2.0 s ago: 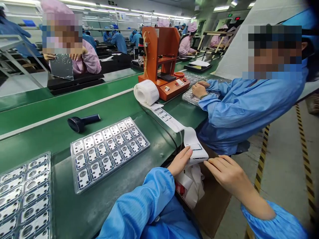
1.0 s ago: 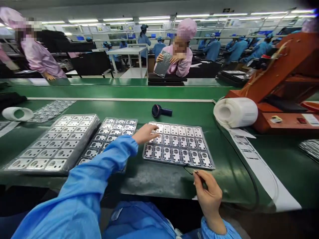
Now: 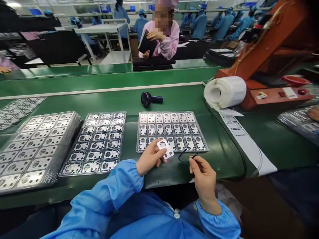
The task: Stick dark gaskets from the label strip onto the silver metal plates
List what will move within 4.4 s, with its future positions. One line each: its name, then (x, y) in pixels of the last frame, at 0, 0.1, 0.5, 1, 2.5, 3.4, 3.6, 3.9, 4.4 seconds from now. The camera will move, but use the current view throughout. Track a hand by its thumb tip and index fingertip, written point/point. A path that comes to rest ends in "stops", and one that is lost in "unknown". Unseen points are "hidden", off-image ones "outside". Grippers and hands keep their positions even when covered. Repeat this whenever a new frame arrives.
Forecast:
silver metal plate: (165, 149) (169, 154) (175, 160) (176, 161) (176, 160) stops
thin dark gasket: (187, 156) (186, 157) (181, 160) (177, 161) stops
left hand: (170, 149)/(166, 143) (173, 153)/(168, 147) (174, 156)/(175, 156) (174, 158)/(176, 156) (171, 152)/(176, 156) (176, 164)/(175, 156) (176, 164)/(174, 156) (176, 163)/(174, 156) (176, 166)/(174, 156)
right hand: (189, 159)/(189, 158) (188, 160)/(188, 161) (184, 162)/(184, 162) (180, 165)/(179, 165) (179, 166)/(179, 165) (180, 165)/(179, 165) (181, 164)/(178, 165) (181, 164)/(176, 165) (179, 166)/(175, 163)

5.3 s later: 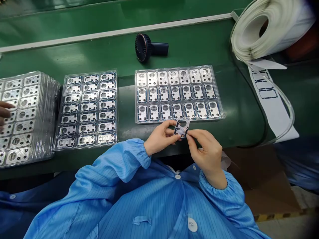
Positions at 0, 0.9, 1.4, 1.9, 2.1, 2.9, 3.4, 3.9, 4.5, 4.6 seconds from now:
right hand: (190, 136)/(184, 134) (189, 138)/(184, 134) (191, 137)/(185, 130) (194, 135)/(187, 126) (194, 133)/(192, 122) (189, 130)/(190, 120) (192, 132)/(191, 132) (195, 131)/(194, 129) stops

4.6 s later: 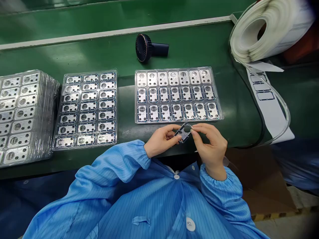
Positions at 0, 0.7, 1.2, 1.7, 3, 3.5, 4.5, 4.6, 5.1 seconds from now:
left hand: (183, 138)/(184, 130) (183, 139)/(185, 131) (181, 141)/(185, 133) (183, 141)/(186, 134) (181, 129)/(181, 126) (183, 132)/(182, 128) (182, 128)/(185, 133) (184, 131)/(187, 132) (183, 136)/(186, 133)
right hand: (193, 131)/(192, 130) (188, 129)/(189, 122) (189, 130)/(188, 129) (189, 129)/(188, 129) (187, 130)/(187, 131) (190, 130)/(190, 135) (188, 132)/(188, 139) (189, 132)/(188, 136) (186, 130)/(183, 129)

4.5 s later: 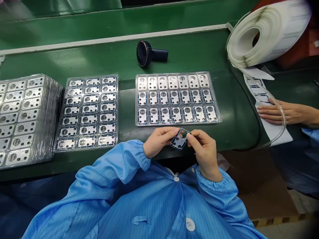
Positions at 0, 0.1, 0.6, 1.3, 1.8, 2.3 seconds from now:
left hand: (181, 130)/(185, 136) (184, 133)/(186, 134) (182, 138)/(185, 135) (182, 138)/(186, 135) (182, 134)/(184, 135) (181, 131)/(180, 130)
right hand: (187, 135)/(188, 141) (188, 134)/(188, 138) (185, 132)/(183, 131) (185, 132)/(183, 133) (185, 134)/(187, 124) (186, 134)/(184, 136)

